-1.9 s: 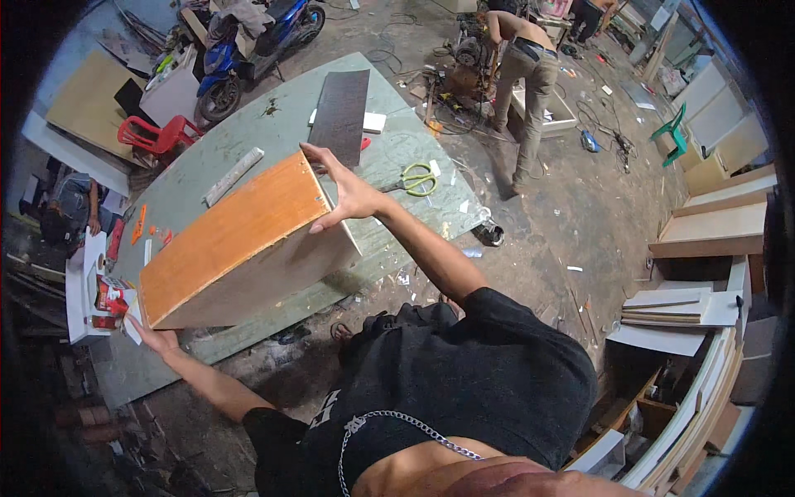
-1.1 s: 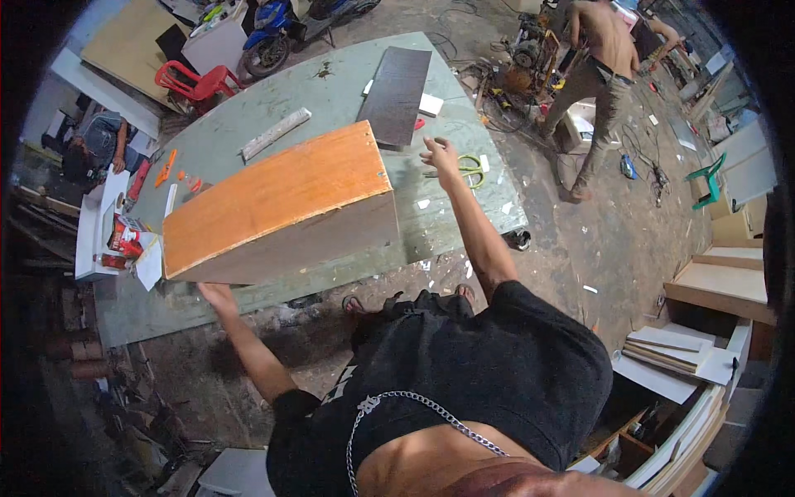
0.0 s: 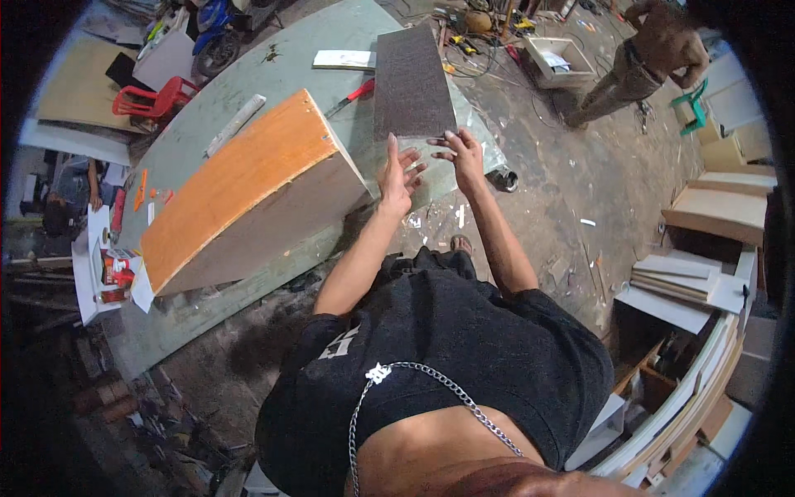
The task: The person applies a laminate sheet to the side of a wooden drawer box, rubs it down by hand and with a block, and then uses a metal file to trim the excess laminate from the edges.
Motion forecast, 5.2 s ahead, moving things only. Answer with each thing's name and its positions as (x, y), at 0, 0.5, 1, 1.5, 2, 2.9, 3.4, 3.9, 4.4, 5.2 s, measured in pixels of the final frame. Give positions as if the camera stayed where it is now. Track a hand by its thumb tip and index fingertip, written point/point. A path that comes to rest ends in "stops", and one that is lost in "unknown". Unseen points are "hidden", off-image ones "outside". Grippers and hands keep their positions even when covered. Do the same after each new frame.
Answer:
grey laminate sheet with TACO logo: (412, 84) (424, 119) (422, 123) (417, 124) (424, 127) (430, 128) (415, 124) (448, 129) (442, 134) (440, 136)
left hand: (394, 141)/(414, 155) (418, 180)/(417, 188) (411, 187)/(416, 192) (406, 187)/(408, 191) (406, 187)/(412, 192) (416, 178)/(413, 187) (429, 178)/(427, 171) (420, 170)/(421, 168) (407, 168)/(400, 159) (400, 169)/(402, 173)
right hand: (449, 132)/(445, 134) (449, 186)/(447, 185) (433, 190)/(425, 195) (426, 190)/(420, 194) (418, 192)/(415, 195) (432, 187)/(429, 181) (450, 180)/(449, 172) (444, 179)/(443, 165) (432, 182)/(433, 171) (430, 188)/(434, 175)

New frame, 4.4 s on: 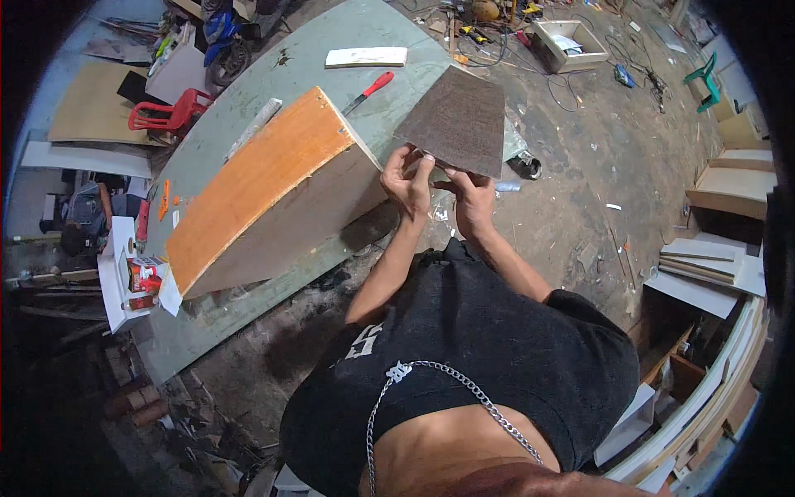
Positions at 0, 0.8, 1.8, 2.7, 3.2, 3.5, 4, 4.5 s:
wooden drawer box with white interior: (276, 199) (276, 199) (276, 199) (276, 199) (283, 200) (284, 204) (287, 215) (310, 219)
grey laminate sheet with TACO logo: (457, 121) (456, 123) (462, 92) (407, 60) stops
left hand: (426, 157)/(418, 149) (419, 159)/(421, 162) (435, 153)/(438, 144) (310, 306)/(321, 310) (195, 279)/(202, 264) (194, 246)/(205, 235) (217, 262)/(224, 258) (240, 280)/(242, 281)
right hand: (452, 169)/(452, 159) (451, 175)/(453, 162) (470, 162)/(478, 144) (452, 155)/(456, 148) (427, 144)/(411, 141) (418, 149)/(410, 144) (413, 146)/(404, 132) (411, 158)/(401, 146)

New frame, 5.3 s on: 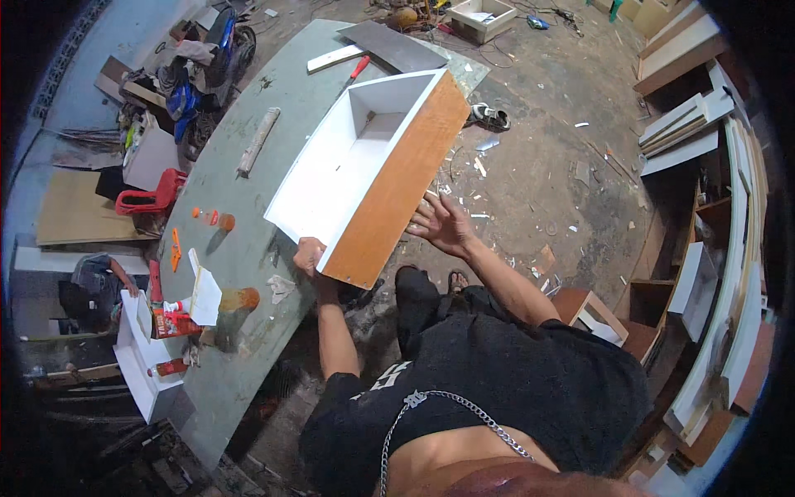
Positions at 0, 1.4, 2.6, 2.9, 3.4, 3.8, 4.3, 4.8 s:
wooden drawer box with white interior: (370, 171) (350, 158) (354, 170) (358, 161) (351, 159) (353, 118) stops
left hand: (327, 241)/(322, 255) (308, 223)/(307, 233) (337, 239)/(330, 244) (341, 231)/(335, 236) (347, 229)/(338, 234) (285, 202)/(300, 178) (345, 25)/(425, 14) (351, 42)/(434, 26)
right hand: (443, 189)/(417, 191) (437, 179)/(394, 173) (429, 197)/(407, 202) (428, 184)/(405, 191) (442, 195)/(421, 203) (492, 132)/(485, 135) (478, 109)/(477, 111) (481, 98)/(481, 101)

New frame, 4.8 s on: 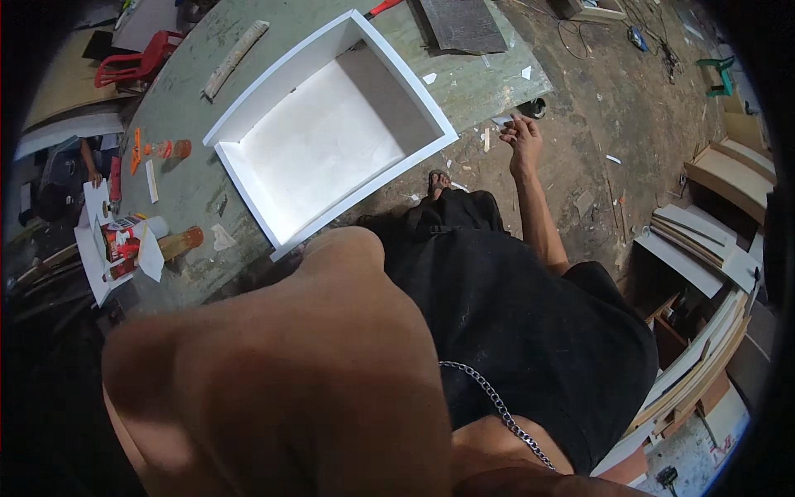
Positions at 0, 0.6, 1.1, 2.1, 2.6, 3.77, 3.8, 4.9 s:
grey laminate sheet with TACO logo: (462, 22) (462, 22) outside outside (552, 10) (447, 309) (447, 310) (439, 273)
left hand: (223, 491)/outside (199, 474)/(296, 483) (254, 266)/(305, 247) (305, 279)/(340, 262) (444, 186)/(437, 138) (221, 263)/(261, 234) (219, 266)/(260, 237) (219, 212)/(239, 185)
right hand: (515, 116)/(513, 116) (470, 60)/(453, 64) (442, 23)/(435, 34) (449, 26)/(448, 29) (516, 90)/(526, 77) (623, 316)/(636, 306) (622, 314)/(636, 304) (681, 294)/(691, 271)

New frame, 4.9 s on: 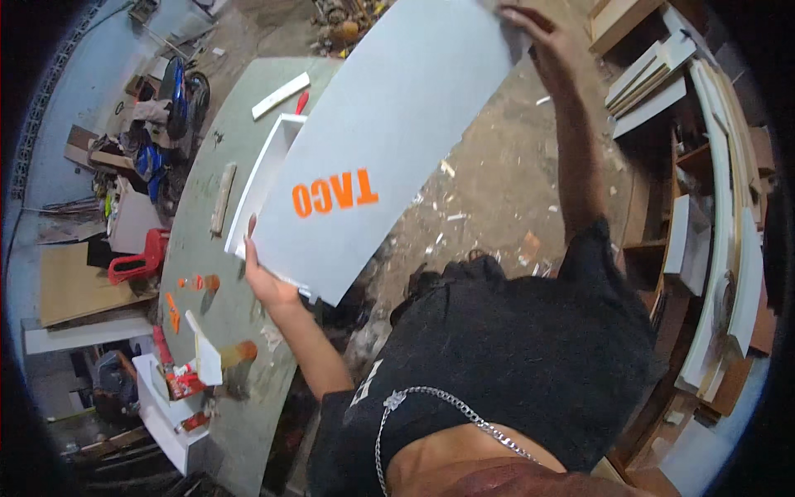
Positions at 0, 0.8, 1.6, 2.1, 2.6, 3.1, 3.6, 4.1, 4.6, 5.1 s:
grey laminate sheet with TACO logo: (379, 143) (382, 178) (402, 186) (392, 193) (384, 236) (370, 219) stops
left hand: (246, 240)/(255, 216) (230, 299)/(239, 284) (241, 301)/(251, 285) (247, 302)/(258, 287) (322, 341)/(318, 335) (316, 328)/(310, 325) stops
right hand: (511, 20)/(504, 12) (498, 54)/(503, 37) (503, 64)/(506, 58) (491, 73)/(498, 65) (424, 144)/(423, 139) (400, 144)/(400, 138) (394, 143)/(393, 136) stops

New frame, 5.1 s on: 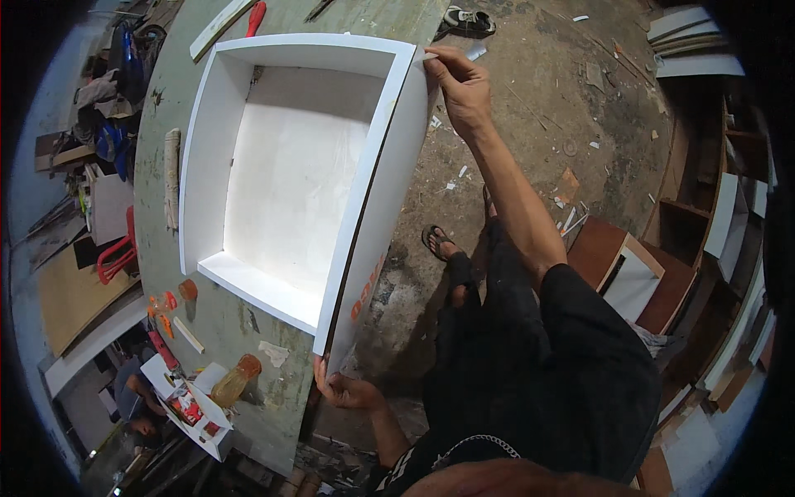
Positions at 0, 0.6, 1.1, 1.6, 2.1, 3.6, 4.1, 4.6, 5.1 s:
grey laminate sheet with TACO logo: (383, 214) (383, 212) (383, 214) (382, 217) (382, 219) (392, 244) (396, 244) (398, 246) (384, 240)
left hand: (329, 378)/(323, 362) (330, 377)/(323, 362) (331, 374)/(324, 362) (330, 373)/(323, 361) (335, 370)/(327, 359) (344, 347)/(339, 347) (341, 348)/(336, 345) (341, 349)/(337, 347) (337, 353)/(326, 347)
right hand: (428, 63)/(423, 52) (429, 62)/(424, 50) (429, 61)/(427, 49) (431, 60)/(427, 48) (440, 55)/(435, 44) (465, 30)/(456, 30) (467, 24)/(459, 19) (469, 25)/(464, 21) (464, 37)/(457, 29)

